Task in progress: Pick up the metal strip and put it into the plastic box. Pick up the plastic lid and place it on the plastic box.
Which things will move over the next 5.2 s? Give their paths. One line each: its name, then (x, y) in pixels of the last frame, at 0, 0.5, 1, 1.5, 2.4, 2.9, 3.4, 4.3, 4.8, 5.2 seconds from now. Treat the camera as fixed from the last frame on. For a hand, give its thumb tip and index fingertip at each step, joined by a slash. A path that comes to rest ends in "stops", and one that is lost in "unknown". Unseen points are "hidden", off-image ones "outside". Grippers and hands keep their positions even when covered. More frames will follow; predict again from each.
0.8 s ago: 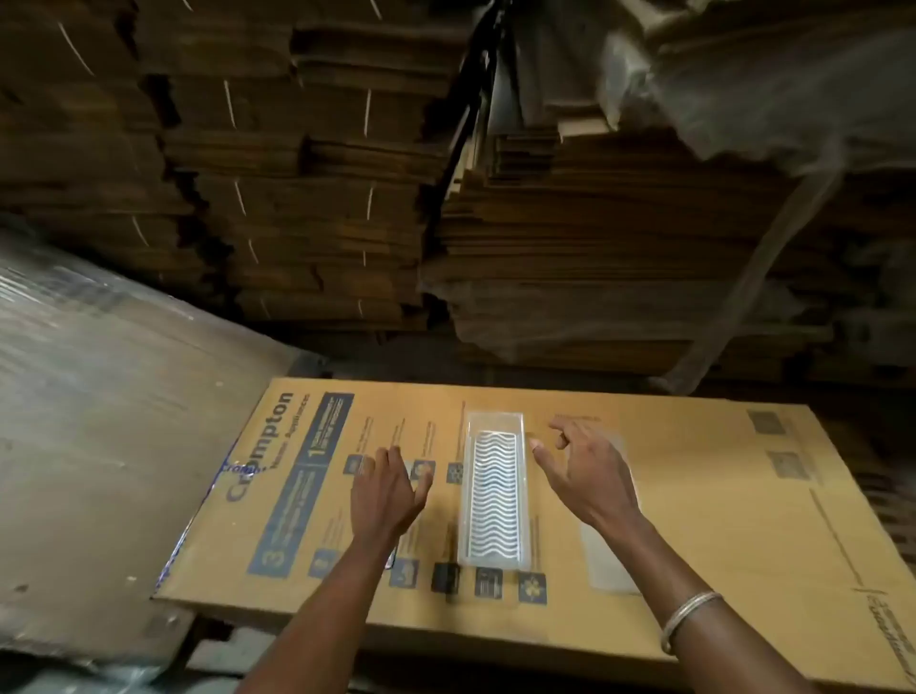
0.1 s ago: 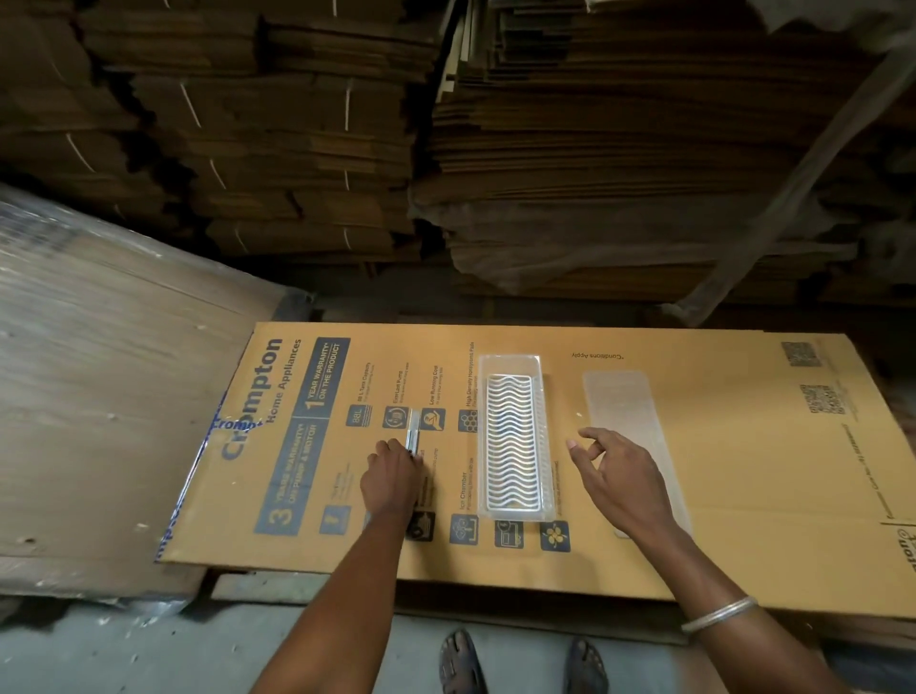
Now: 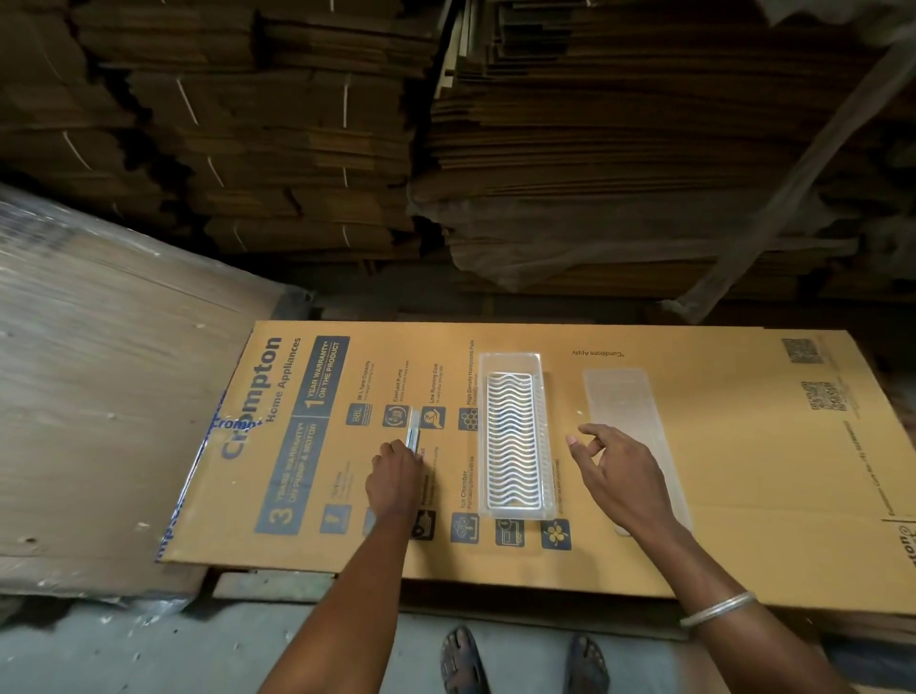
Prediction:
metal strip (slim silver cutter): (412, 444) (415, 445) (439, 414) (468, 412) (507, 418) (518, 435) stops
translucent plastic lid: (633, 445) (633, 445) (633, 445) (633, 445) (633, 445) (633, 445) (633, 445) (633, 445) (632, 443) (592, 410)
left hand: (415, 455)/(402, 455) (414, 455)/(405, 454) (443, 407)/(451, 413) (469, 414)/(470, 387) (510, 410)/(509, 435) (528, 429)/(509, 427) (511, 431)/(504, 427) (496, 422)/(504, 421) (487, 437)/(474, 424) (478, 439)/(475, 429)
right hand: (574, 437)/(581, 427) (573, 429)/(579, 420) (578, 425)/(582, 416) (581, 419)/(583, 410) (604, 430)/(606, 423) (639, 440)/(636, 442) (644, 444)/(639, 450) (617, 475)/(658, 448) (601, 475)/(656, 443) (556, 438)/(607, 400)

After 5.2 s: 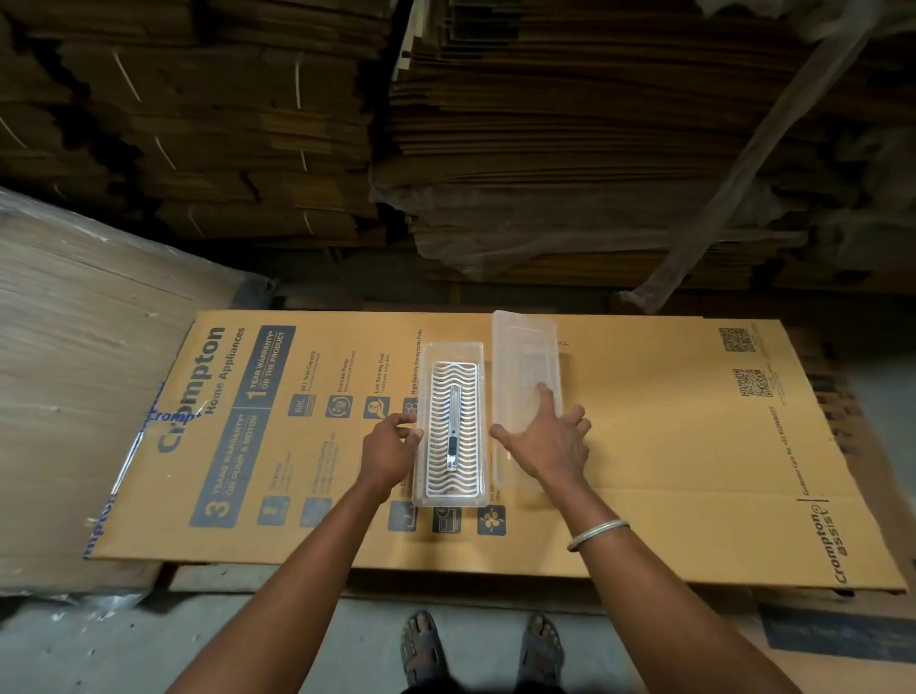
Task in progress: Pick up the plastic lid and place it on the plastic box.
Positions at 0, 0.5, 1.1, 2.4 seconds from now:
translucent plastic lid: (527, 399) (450, 421) stops
left hand: (416, 430)/(415, 419) (408, 470)/(417, 432) (420, 510)/(413, 433) (444, 414)/(427, 341)
right hand: (489, 427)/(543, 389) (415, 452)/(467, 400) (460, 444)/(469, 397) (449, 416)/(472, 343)

